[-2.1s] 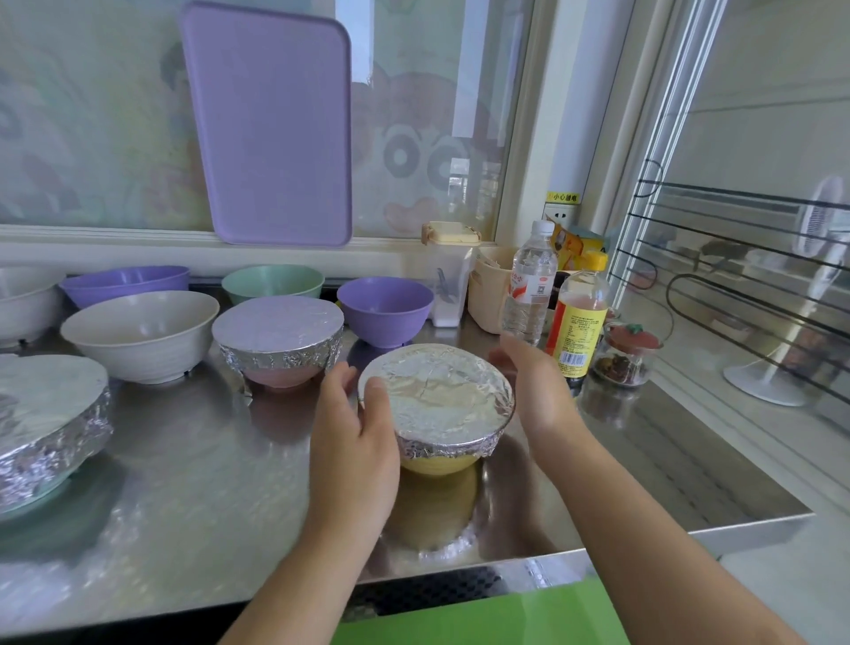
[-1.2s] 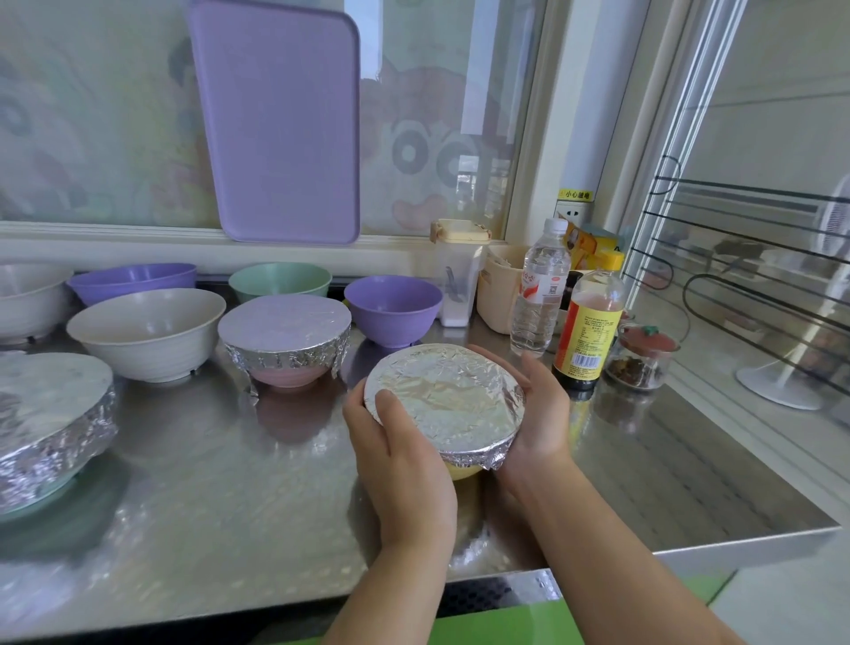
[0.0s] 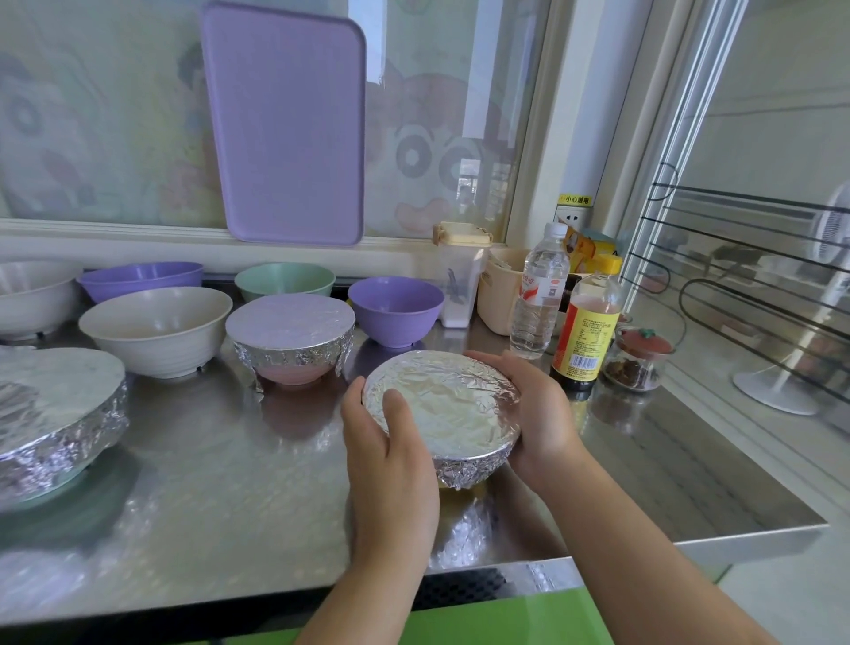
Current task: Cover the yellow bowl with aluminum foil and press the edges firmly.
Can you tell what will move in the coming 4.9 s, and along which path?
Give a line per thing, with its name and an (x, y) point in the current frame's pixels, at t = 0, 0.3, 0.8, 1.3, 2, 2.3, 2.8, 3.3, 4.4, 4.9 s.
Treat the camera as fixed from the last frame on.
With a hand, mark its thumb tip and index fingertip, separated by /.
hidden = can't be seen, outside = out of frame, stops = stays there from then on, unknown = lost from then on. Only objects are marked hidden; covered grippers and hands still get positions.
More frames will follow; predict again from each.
left hand: (382, 389)/(360, 369) (376, 388)/(364, 366) (389, 382)/(359, 357) (369, 376)/(361, 356) (484, 447)/(373, 352) (398, 394)/(352, 366) (367, 371)/(374, 359) (386, 385)/(368, 366) (365, 391)/(380, 362) (364, 379)/(390, 366)
right hand: (491, 350)/(473, 350) (505, 358)/(465, 372) (485, 347)/(455, 348) (499, 347)/(472, 363) (483, 340)/(453, 343) (479, 339)/(456, 352) (507, 362)/(479, 379) (510, 365)/(469, 367) (517, 376)/(481, 379) (512, 375)/(473, 377)

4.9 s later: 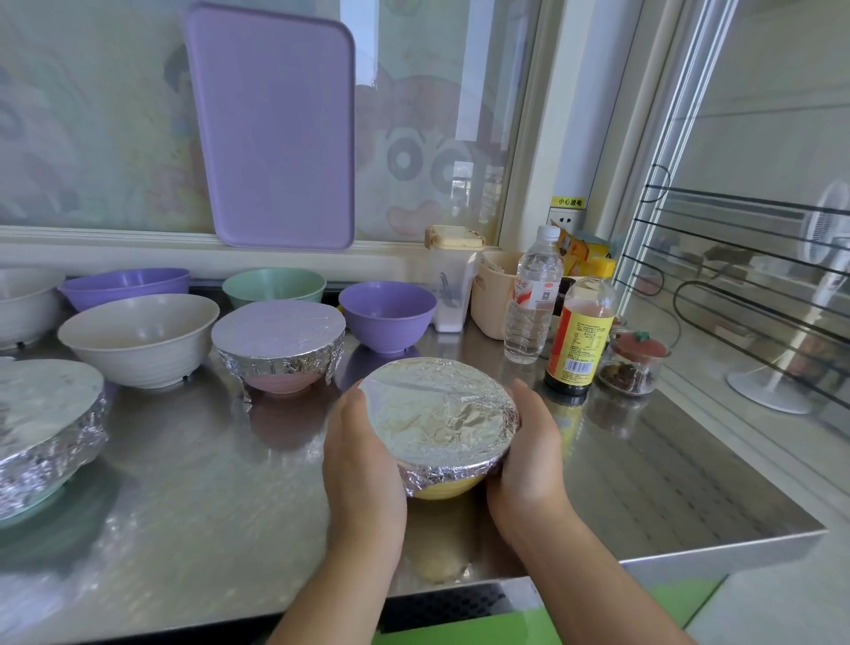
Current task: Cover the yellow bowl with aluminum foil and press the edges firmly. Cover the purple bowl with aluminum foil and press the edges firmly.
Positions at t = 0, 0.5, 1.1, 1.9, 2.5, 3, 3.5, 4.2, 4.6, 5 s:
foil-covered yellow bowl: (438, 426) (439, 401) (466, 349) (464, 360) (464, 360) (464, 360) (460, 348) (391, 310) stops
small purple bowl with food bits: (388, 315) (388, 315) (388, 315) (380, 293) (407, 323) (440, 459) (439, 474) (439, 474) (438, 464) (417, 403)
left hand: (351, 389)/(379, 374) (372, 394)/(395, 427) (414, 335)/(427, 354) (374, 307)/(365, 319) (349, 295)/(367, 345) (356, 441)/(361, 501) (412, 321)/(418, 347) (384, 326)/(393, 344) (345, 427)/(366, 416) (347, 368)/(371, 372)
right hand: (504, 382)/(466, 384) (512, 394)/(483, 412) (527, 347)/(503, 360) (432, 295)/(431, 292) (496, 315)/(475, 318) (529, 434)/(493, 438) (512, 346)/(503, 353) (453, 327)/(449, 331) (521, 430)/(507, 414) (490, 369)/(453, 373)

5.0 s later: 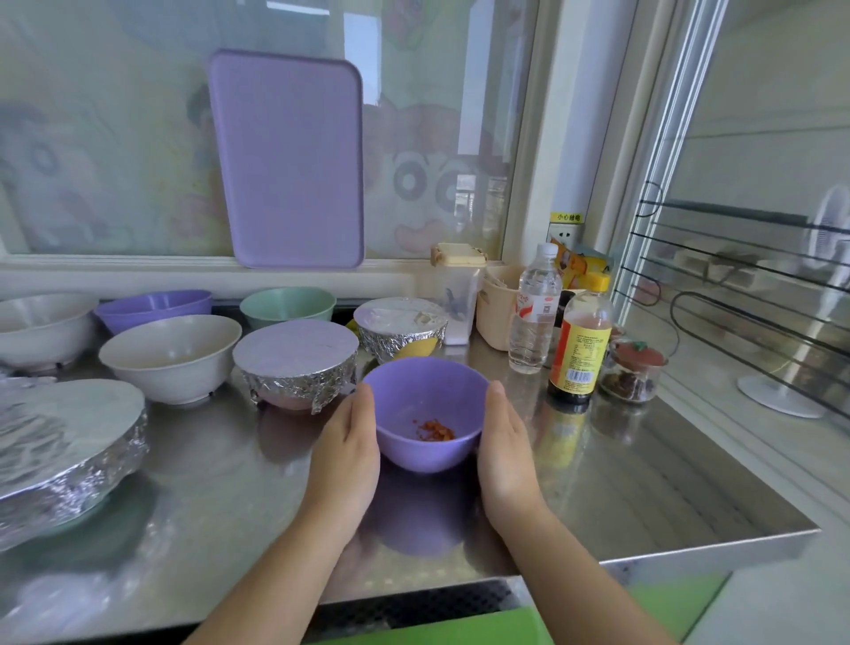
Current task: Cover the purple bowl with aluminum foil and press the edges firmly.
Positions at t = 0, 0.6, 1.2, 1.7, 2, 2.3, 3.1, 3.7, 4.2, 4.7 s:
small purple bowl with food bits: (426, 414) (417, 442) stops
aluminum foil sheet: hidden outside outside outside outside outside outside outside (363, 364) (434, 396)
left hand: (362, 382)/(384, 385) (287, 408)/(291, 394) outside outside outside outside outside outside (253, 402)/(276, 385) (338, 383)/(352, 381)
right hand: (494, 381)/(459, 385) (462, 375)/(459, 359) outside outside outside outside outside outside (514, 376)/(527, 383) (524, 389)/(509, 389)

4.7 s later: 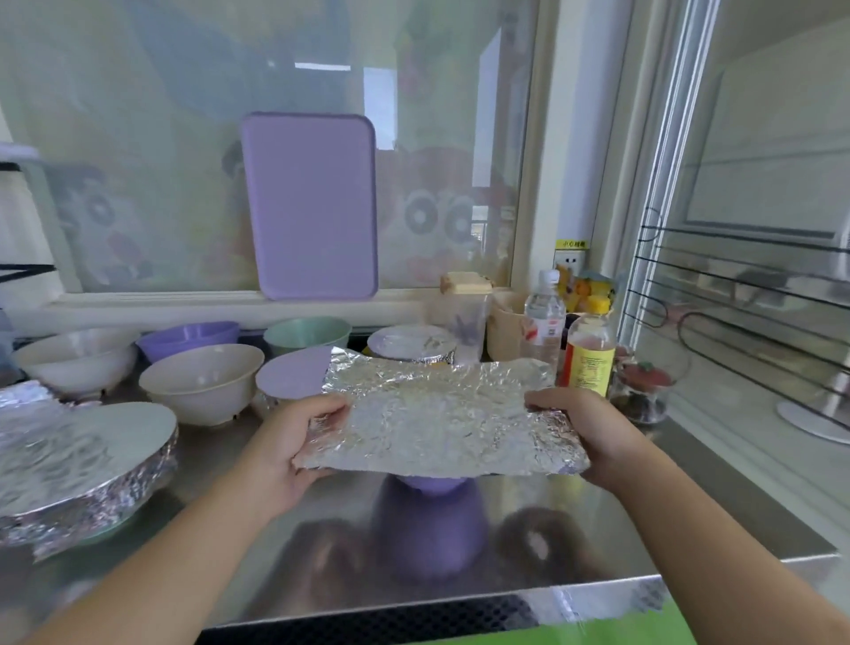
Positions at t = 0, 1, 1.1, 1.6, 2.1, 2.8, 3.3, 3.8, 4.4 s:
aluminum foil sheet: (441, 416) (434, 412) (435, 412) (442, 410) (437, 423) (452, 429) (452, 442) (451, 442) (457, 448)
left hand: (350, 402)/(362, 401) (317, 399)/(317, 423) (302, 399)/(296, 426) (337, 419)/(358, 413) (322, 406)/(337, 419) (479, 416)/(450, 387) (463, 418)/(431, 374) (463, 416)/(427, 378) (466, 415)/(444, 375)
right hand: (525, 408)/(512, 408) (524, 374)/(508, 380) (531, 378)/(515, 366) (521, 390)/(504, 389) (522, 401)/(515, 406) (519, 406)/(514, 413) (524, 410)/(526, 412) (548, 385)/(544, 385) (456, 379)/(470, 395)

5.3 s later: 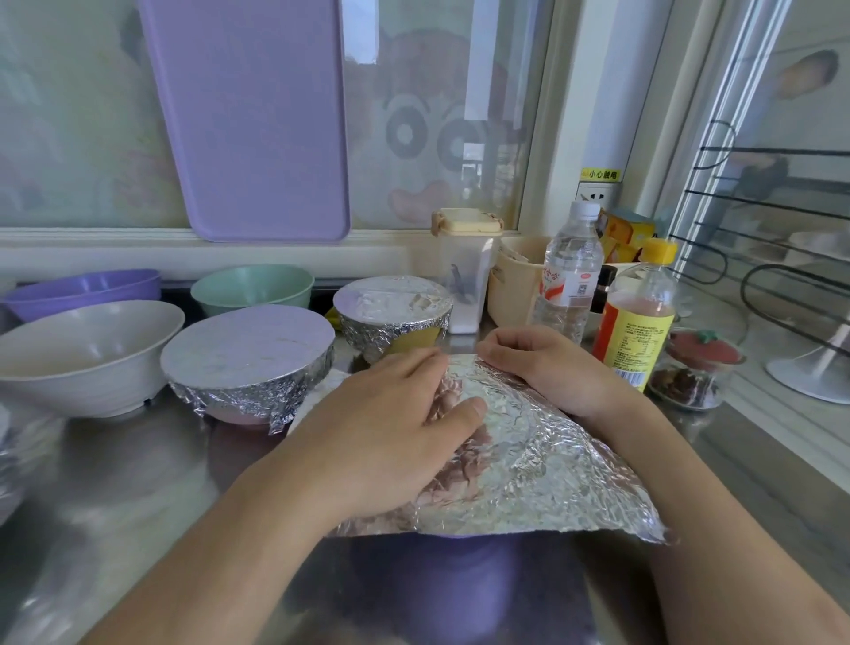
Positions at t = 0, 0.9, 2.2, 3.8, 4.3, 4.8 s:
aluminum foil sheet: (481, 452) (460, 454) (457, 460) (507, 491) (500, 494) (495, 494)
left hand: (482, 395)/(455, 344) (436, 391)/(424, 401) (428, 405)/(419, 373) (480, 408)/(430, 377) (479, 402)/(456, 350) (478, 413)/(439, 343)
right hand: (479, 348)/(484, 375) (466, 375)/(440, 348) (442, 374)/(422, 346) (495, 377)/(487, 363) (506, 361)/(530, 367) (509, 390)/(518, 391)

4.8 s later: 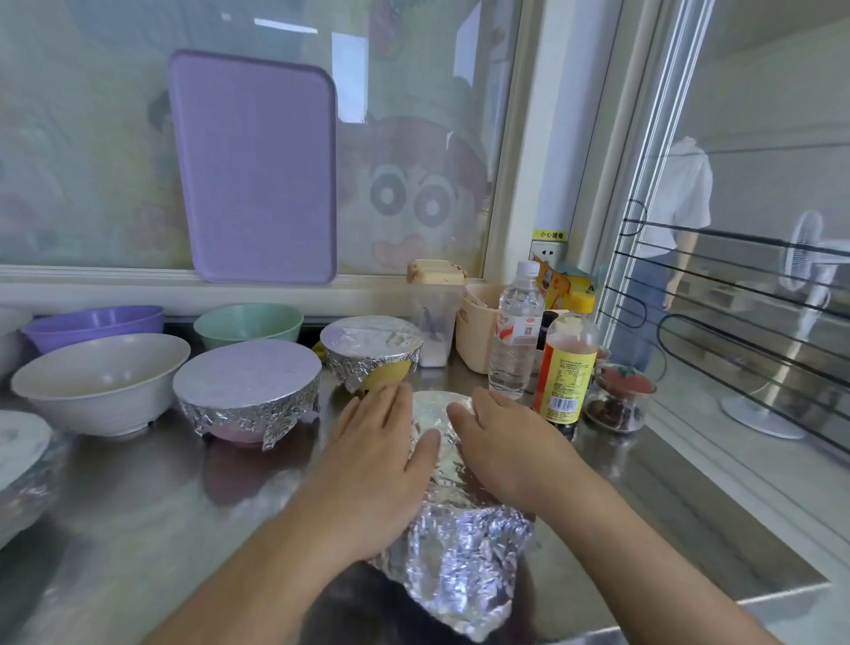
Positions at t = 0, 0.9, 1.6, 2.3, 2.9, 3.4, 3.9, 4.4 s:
small purple bowl with food bits: hidden (440, 547) (418, 544) (416, 548) hidden hidden hidden hidden
aluminum foil sheet: (448, 492) (428, 482) (432, 486) (442, 498) (453, 513) (437, 511) (434, 507) (444, 506)
left hand: (433, 426)/(407, 372) (407, 433)/(390, 401) (417, 426)/(404, 390) (412, 436)/(394, 422) (421, 438)/(391, 426) (407, 421)/(396, 383) (405, 436)/(379, 376) (426, 439)/(396, 383)
right hand: (459, 409)/(471, 412) (449, 412)/(461, 436) (436, 414)/(434, 418) (442, 423)/(448, 434) (445, 401)/(453, 400) (435, 415)/(451, 433) (456, 399)/(456, 401) (435, 406)/(434, 418)

